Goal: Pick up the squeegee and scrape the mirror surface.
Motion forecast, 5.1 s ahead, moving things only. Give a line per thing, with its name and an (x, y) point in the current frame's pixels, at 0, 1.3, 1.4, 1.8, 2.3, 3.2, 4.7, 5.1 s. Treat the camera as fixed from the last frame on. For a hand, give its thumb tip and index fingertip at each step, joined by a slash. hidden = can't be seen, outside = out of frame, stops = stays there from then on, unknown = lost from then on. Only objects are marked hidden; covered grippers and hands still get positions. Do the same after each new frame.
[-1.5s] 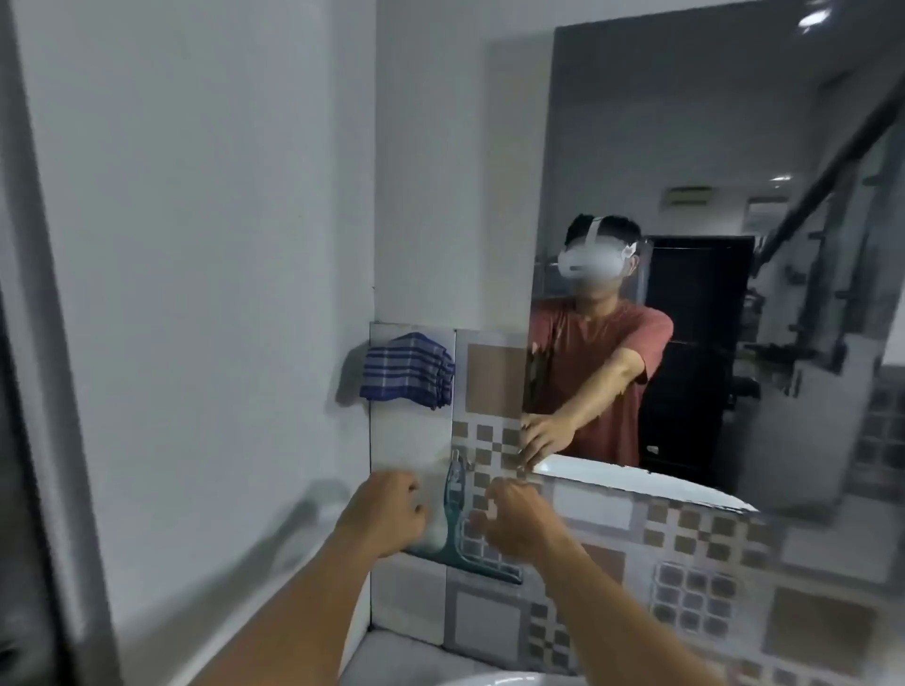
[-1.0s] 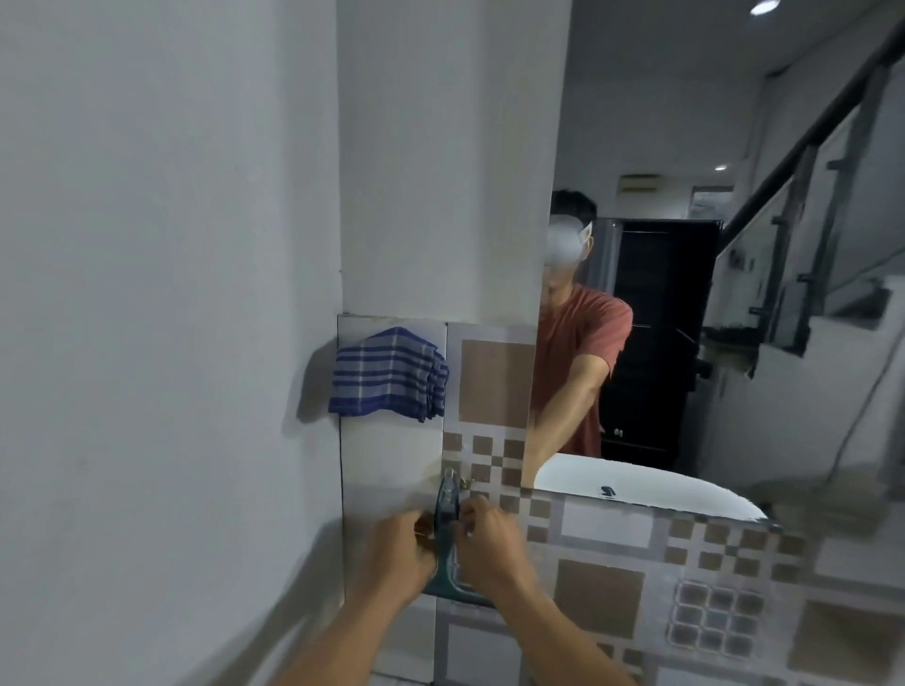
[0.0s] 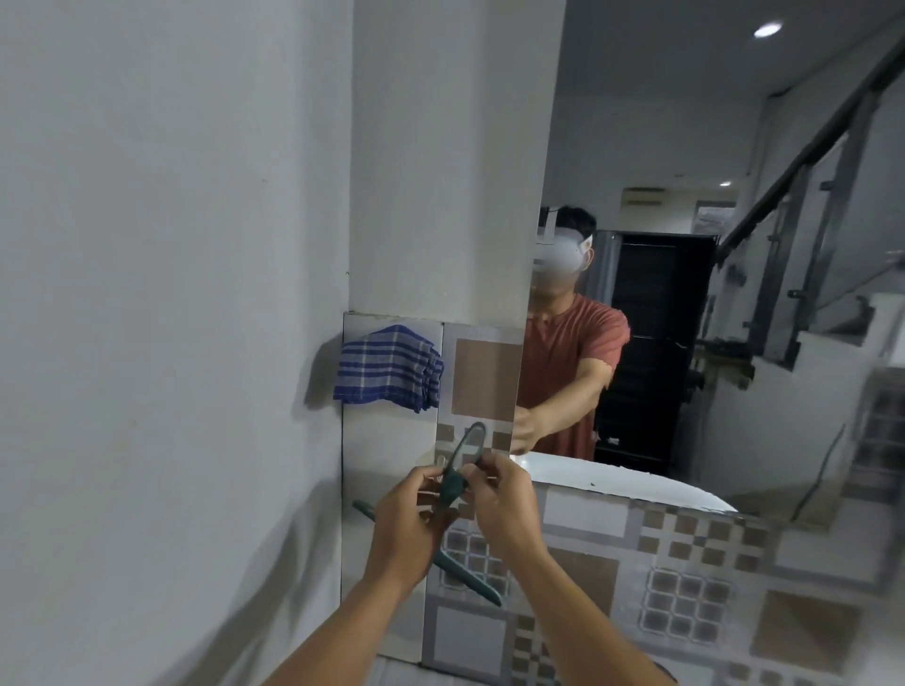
teal squeegee: (438, 518) (601, 413) (607, 391) (625, 277) (624, 128) (625, 102) (900, 61) outside
left hand: (457, 504)/(454, 476) (613, 416)/(636, 395) (617, 398)/(644, 377) (602, 305)/(622, 268) (598, 372)/(596, 341) (605, 346)/(618, 257) (599, 354)/(609, 267) (598, 359)/(610, 270)
right hand: (469, 465)/(464, 464) (686, 434)/(691, 384) (678, 418)/(683, 363) (667, 304)/(666, 266) (683, 150)/(671, 109) (683, 110)/(663, 82) outside outside

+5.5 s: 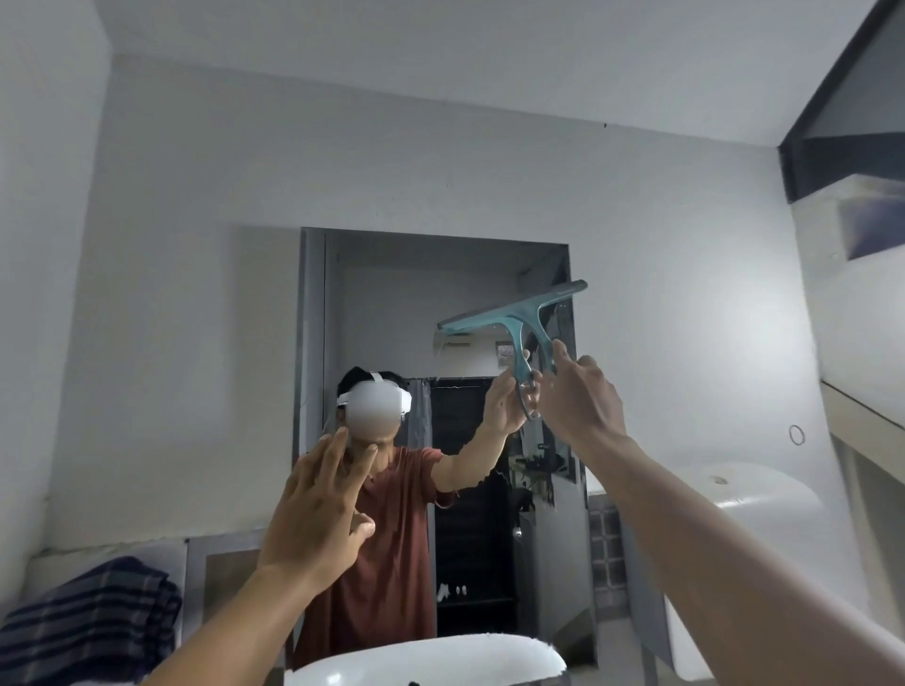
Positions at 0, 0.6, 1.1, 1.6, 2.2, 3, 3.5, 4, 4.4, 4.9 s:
teal squeegee: (532, 320) (530, 346) (516, 378) (477, 400) (400, 413) (376, 402) (396, 421) (425, 427) (453, 430) (506, 425)
left hand: (369, 541)/(368, 447) (357, 579)/(365, 487) (339, 602)/(347, 512) (336, 596)/(349, 511) (341, 602)/(344, 506) (333, 628)/(338, 551) (330, 629)/(342, 543) (330, 625)/(342, 542) (348, 550)/(346, 512) (371, 453)/(374, 385)
right hand: (554, 374)/(554, 340) (528, 405)/(539, 356) (490, 435)/(517, 387) (423, 437)/(478, 405) (352, 476)/(403, 422) (339, 471)/(374, 414) (419, 477)/(413, 428) (487, 474)/(455, 427) (514, 469)/(483, 423) (569, 476)/(534, 420)

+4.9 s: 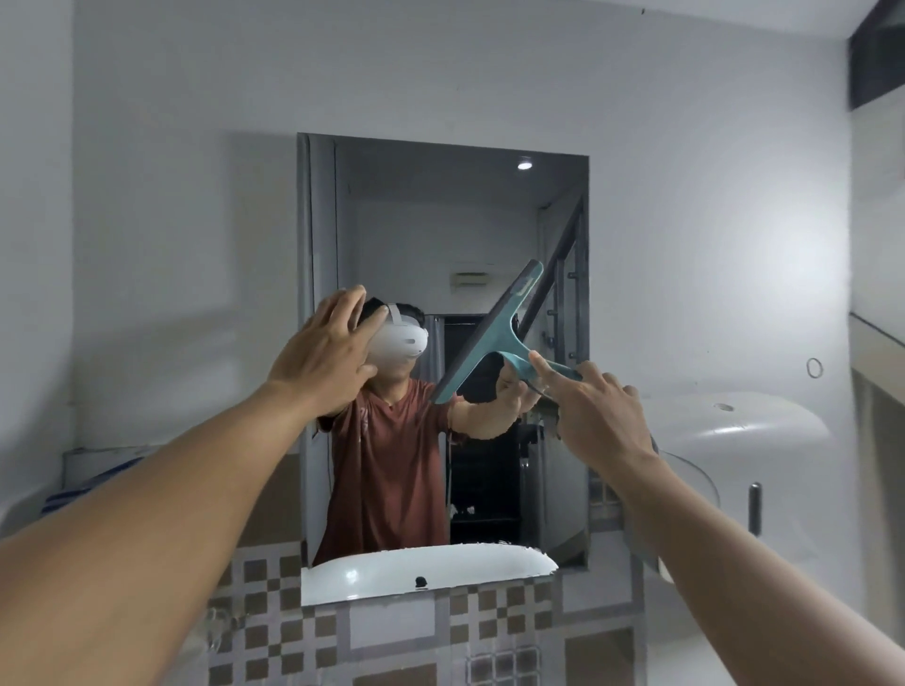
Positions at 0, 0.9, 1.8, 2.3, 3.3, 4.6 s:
teal squeegee: (511, 347) (533, 385) (430, 441) (392, 458) (460, 476) (550, 472)
left hand: (375, 371)/(378, 305) (362, 364)/(370, 309) (344, 326)/(358, 290) (341, 330)/(358, 287) (366, 424)/(369, 367) (364, 431)/(364, 379)
right hand: (571, 397)/(539, 342) (538, 459)/(547, 395) (378, 500)/(428, 444) (357, 530)/(393, 465) (521, 502)/(476, 466) (582, 552)/(565, 479)

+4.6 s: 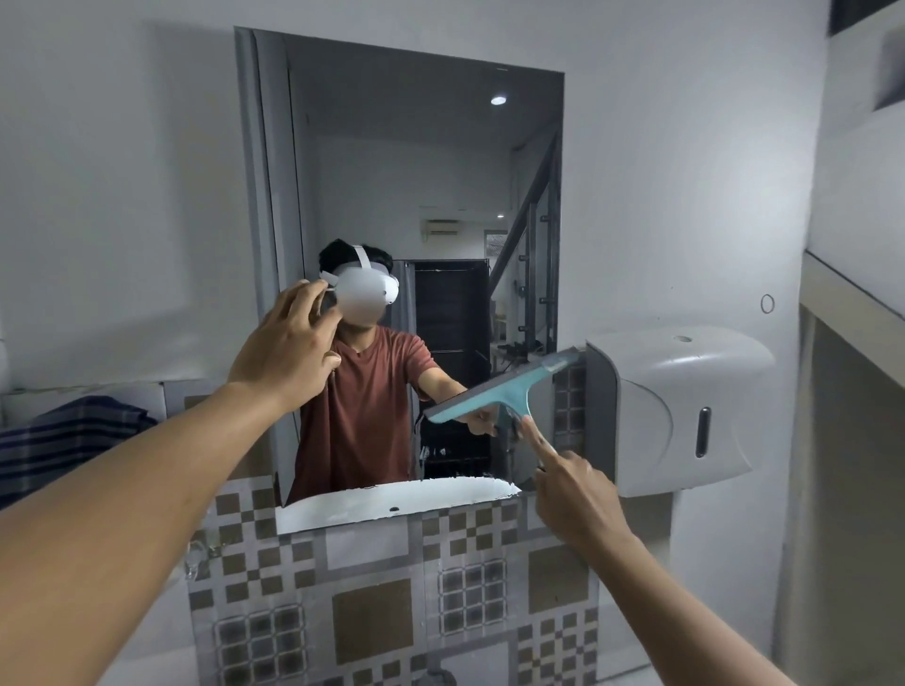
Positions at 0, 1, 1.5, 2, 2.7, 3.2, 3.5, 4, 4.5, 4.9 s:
teal squeegee: (518, 402) (495, 430) (468, 452) (457, 462) (376, 489) (343, 506) (348, 517) (351, 543) (350, 553) (360, 571)
left hand: (331, 366)/(329, 312) (326, 349)/(320, 302) (318, 337)/(316, 297) (318, 336)/(311, 292) (315, 337)/(317, 275) (317, 340)/(322, 274) (322, 363)/(312, 319) (315, 384)/(323, 322) (314, 385)/(319, 325) (307, 391)/(319, 338)
right hand: (546, 473)/(532, 407) (469, 506)/(497, 435) (413, 512)/(466, 456) (402, 506)/(461, 460) (318, 556)/(379, 490) (302, 590)/(350, 514) (338, 600)/(363, 522) (355, 633)/(367, 547) (353, 645)/(363, 550) (359, 644)/(372, 596)

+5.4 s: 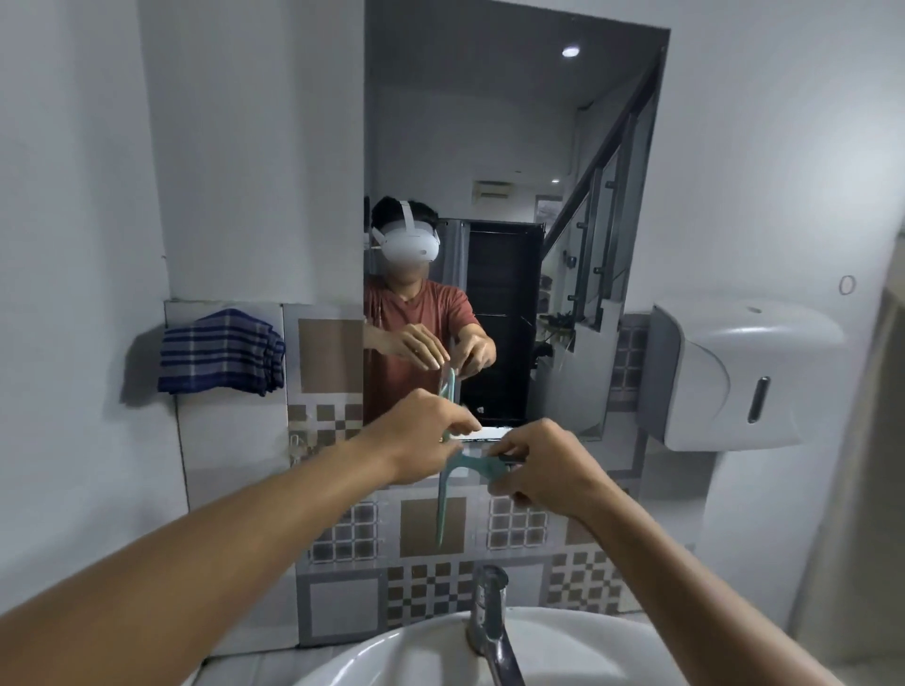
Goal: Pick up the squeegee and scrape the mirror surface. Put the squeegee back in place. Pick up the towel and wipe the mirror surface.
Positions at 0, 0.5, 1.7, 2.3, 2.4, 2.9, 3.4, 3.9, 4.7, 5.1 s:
teal squeegee: (467, 463) (422, 478) (283, 524) (287, 530) (288, 527) (294, 507) stops
blue plaid towel: (222, 354) (222, 354) (222, 354) (222, 354) (222, 354) (222, 354) (234, 349) (239, 349) (325, 346) (406, 321)
left hand: (462, 439)/(479, 417) (453, 454)/(452, 437) (289, 469)/(296, 418) (288, 497)/(293, 441) (290, 497)/(291, 444) (275, 482)/(276, 441) (212, 325)/(219, 301) (210, 334)/(222, 320) (325, 321)/(323, 294) (394, 279)/(400, 270)
right hand: (493, 490)/(491, 466) (464, 431)/(475, 417) (308, 466)/(300, 415) (308, 485)/(298, 434) (308, 488)/(299, 438) (327, 458)/(308, 430) (258, 320)/(255, 297) (258, 328)/(264, 332) (334, 319)/(350, 310) (422, 284)/(427, 268)

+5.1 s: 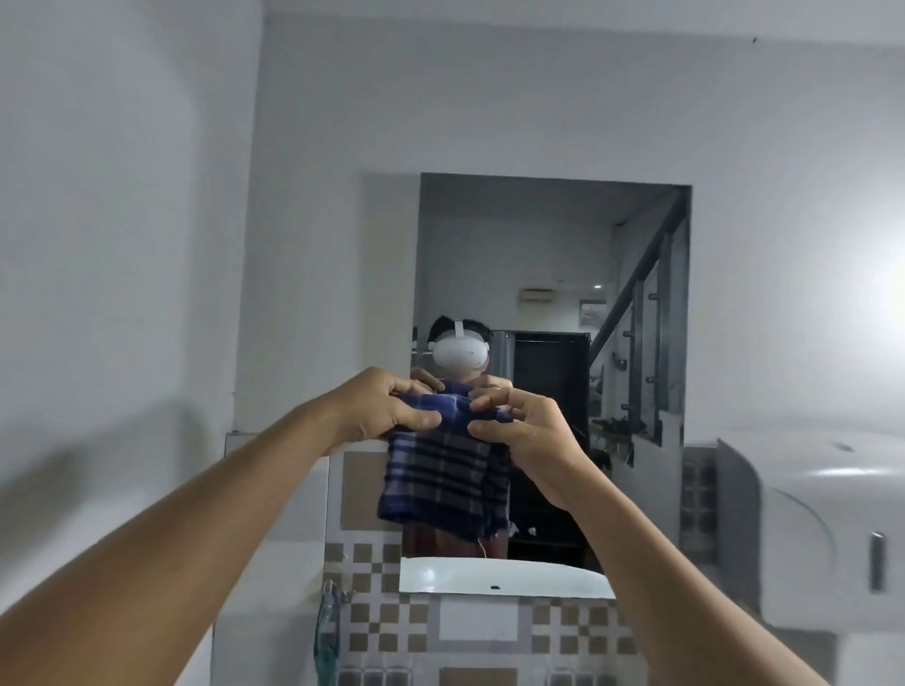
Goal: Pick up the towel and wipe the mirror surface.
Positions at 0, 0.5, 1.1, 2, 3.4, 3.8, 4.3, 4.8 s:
blue plaid towel: (447, 467) (507, 350) (501, 267) (464, 246) (563, 223) (632, 223) (658, 270) (631, 293)
left hand: (436, 424)/(443, 412) (535, 305)/(538, 303) (461, 225)/(449, 215) (478, 402)/(451, 350) (484, 381)/(467, 319) (484, 386)/(468, 321) (484, 380)/(465, 326) (487, 426)/(468, 370)
right hand: (463, 428)/(469, 412) (522, 343)/(550, 319) (505, 283)/(529, 228) (429, 252)/(437, 207) (540, 219)/(549, 178) (610, 210)/(627, 170) (647, 252)/(664, 219) (608, 288)/(632, 255)

